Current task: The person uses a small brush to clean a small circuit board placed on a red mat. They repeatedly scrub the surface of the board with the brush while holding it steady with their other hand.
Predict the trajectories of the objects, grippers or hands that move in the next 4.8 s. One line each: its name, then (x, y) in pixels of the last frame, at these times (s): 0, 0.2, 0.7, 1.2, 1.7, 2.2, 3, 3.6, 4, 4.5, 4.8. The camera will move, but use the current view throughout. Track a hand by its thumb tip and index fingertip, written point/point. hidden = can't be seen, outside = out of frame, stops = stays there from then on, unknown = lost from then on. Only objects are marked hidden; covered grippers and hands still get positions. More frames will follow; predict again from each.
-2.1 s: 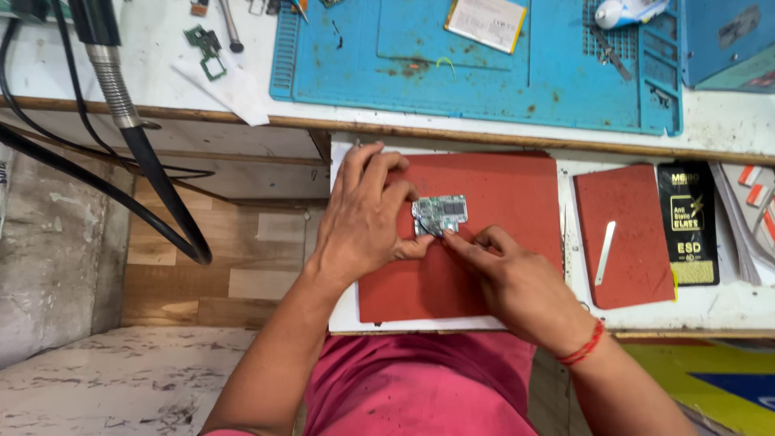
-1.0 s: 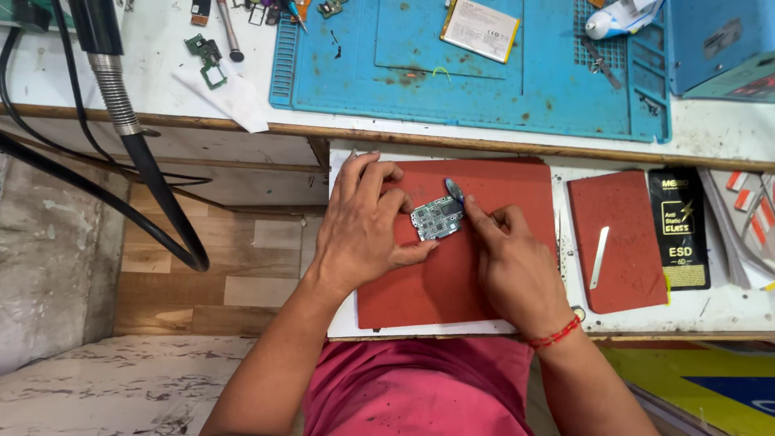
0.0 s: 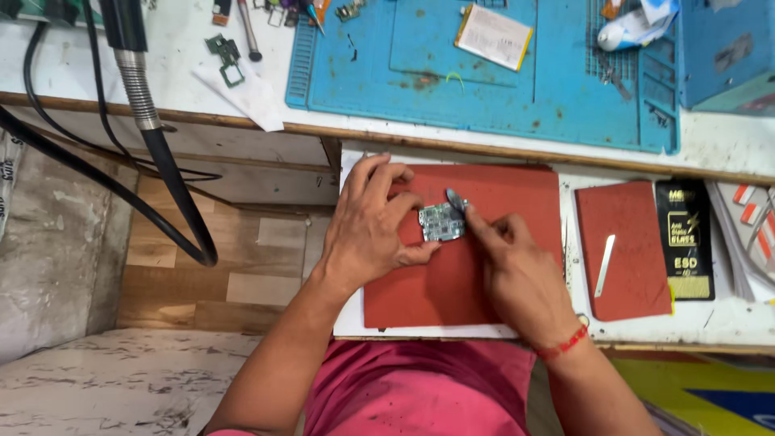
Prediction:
small cleaning brush: (460, 203) (451, 217) (452, 213) (450, 214) (452, 209) (452, 208) (468, 196) (436, 227) (468, 200) (468, 196) (452, 211)
right hand: (492, 252)/(468, 207) (492, 268)/(460, 223) (486, 264)/(460, 220) (489, 262)/(461, 218) (486, 259)/(462, 219) (486, 260)/(464, 216) (493, 246)/(478, 205) (473, 267)/(444, 229) (489, 246)/(475, 209) (488, 241)/(475, 207) (488, 256)/(460, 213)

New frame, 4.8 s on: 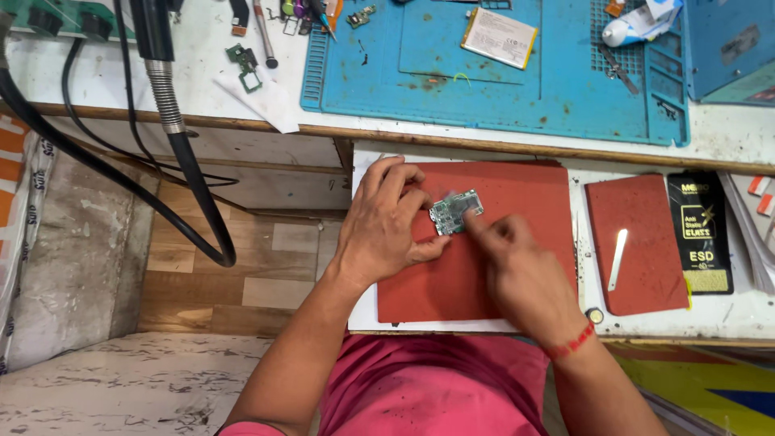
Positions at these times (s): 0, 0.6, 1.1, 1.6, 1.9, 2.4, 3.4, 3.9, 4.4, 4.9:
small cleaning brush: (461, 210) (463, 219) (447, 221) (442, 216) (466, 206) (453, 215) (446, 220) stops
right hand: (498, 254)/(470, 211) (505, 263)/(475, 221) (481, 254)/(458, 221) (486, 261)/(450, 217) (499, 253)/(474, 213) (495, 261)/(464, 218) (489, 263)/(456, 217) stops

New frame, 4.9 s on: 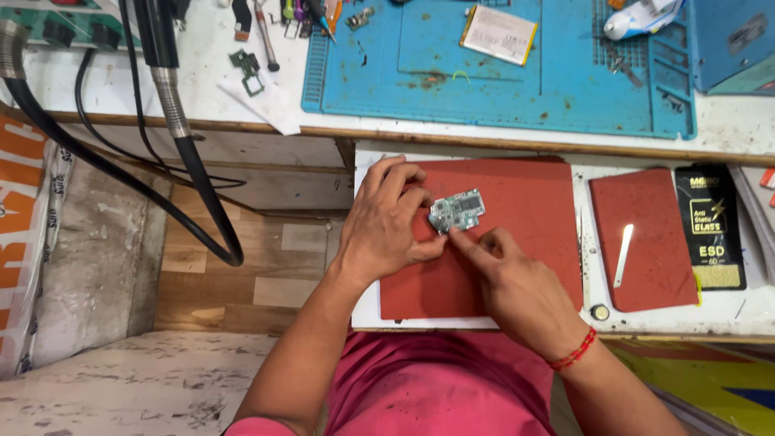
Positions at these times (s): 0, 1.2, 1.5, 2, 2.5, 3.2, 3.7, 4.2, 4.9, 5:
small cleaning brush: (447, 226) (444, 215) (475, 197) (477, 192) (472, 196) (464, 208) (466, 223) (464, 208) (455, 223) (478, 196)
right hand: (491, 265)/(455, 224) (489, 257)/(454, 218) (511, 249)/(487, 207) (515, 240)/(488, 200) (512, 248)/(483, 205) (504, 258)/(475, 217) (505, 266)/(474, 222) (501, 251)/(475, 214) (500, 265)/(468, 226) (507, 247)/(486, 206)

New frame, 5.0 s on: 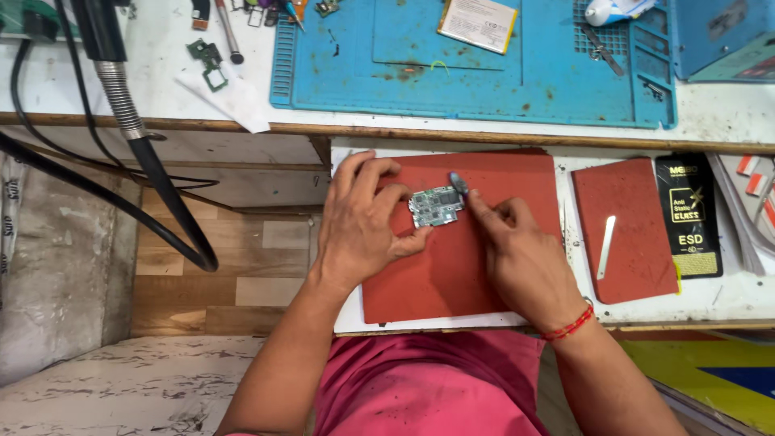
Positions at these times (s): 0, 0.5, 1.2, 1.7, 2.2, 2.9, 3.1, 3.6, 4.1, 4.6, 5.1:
small cleaning brush: (463, 188) (438, 194) (431, 218) (426, 222) (431, 215) (448, 180) (440, 189) (432, 205) (429, 216) (421, 217) (422, 216)
right hand: (493, 240)/(471, 199) (492, 221)/(450, 192) (489, 245)/(442, 213) (484, 247)/(436, 217) (487, 244)/(444, 212) (489, 229)/(458, 188) (485, 228)/(451, 193) (485, 235)/(444, 204) (481, 242)/(442, 212) (482, 243)/(437, 211) (485, 241)/(435, 210)

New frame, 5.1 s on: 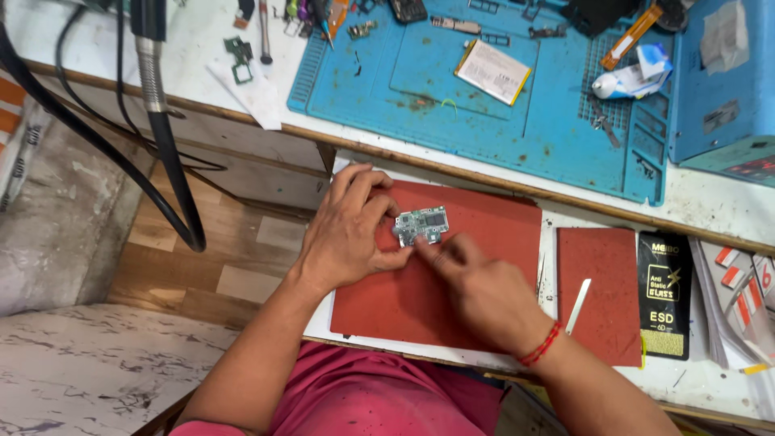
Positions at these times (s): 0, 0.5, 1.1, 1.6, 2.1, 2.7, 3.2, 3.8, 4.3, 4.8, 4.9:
small cleaning brush: (411, 235) (420, 227) (413, 228) (414, 226) (425, 224) (435, 215) (442, 206) (420, 236) (436, 208) (439, 204) (417, 230)
right hand: (467, 270)/(424, 231) (466, 267)/(431, 228) (465, 264)/(427, 225) (463, 265)/(427, 225) (470, 262)/(433, 226) (477, 260)/(443, 219) (482, 254)/(454, 217) (470, 270)/(426, 230) (474, 260)/(446, 215) (474, 253)/(451, 214) (468, 267)/(430, 228)

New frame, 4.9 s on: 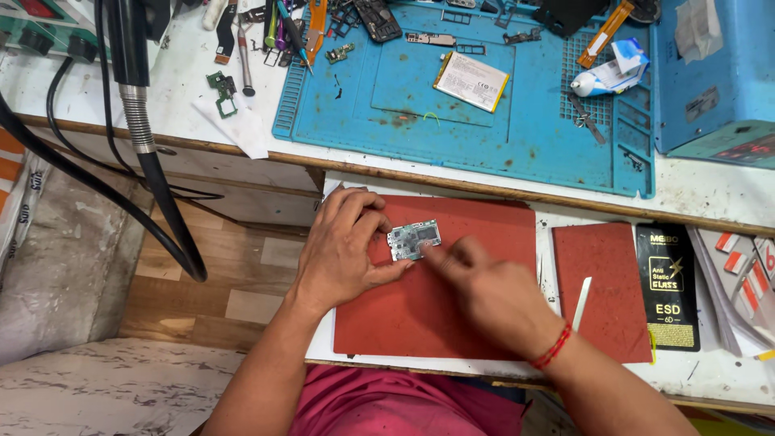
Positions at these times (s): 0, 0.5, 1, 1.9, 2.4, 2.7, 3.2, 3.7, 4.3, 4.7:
small cleaning brush: (415, 245) (433, 220) (433, 219) (415, 250) (432, 221) (417, 235) (452, 223) (437, 232) (418, 228) (419, 250)
small green circuit board: (413, 240) (414, 239) (413, 239) (413, 242) (415, 244) (419, 236) (424, 226) (424, 232) stops
left hand: (405, 262)/(384, 229) (408, 264)/(383, 230) (406, 264)/(383, 230) (407, 268)/(386, 226) (409, 267)/(385, 231) (409, 255)/(393, 219) (419, 247)/(397, 216) (410, 252)/(399, 216) (409, 260)/(392, 227) (411, 257)/(393, 222)
right hand: (469, 278)/(428, 242) (472, 268)/(442, 225) (472, 268)/(443, 227) (461, 283)/(423, 245) (472, 271)/(448, 226) (462, 275)/(429, 237) (482, 273)/(462, 234) (467, 274)/(446, 237) (456, 276)/(429, 233) (463, 279)/(438, 241)

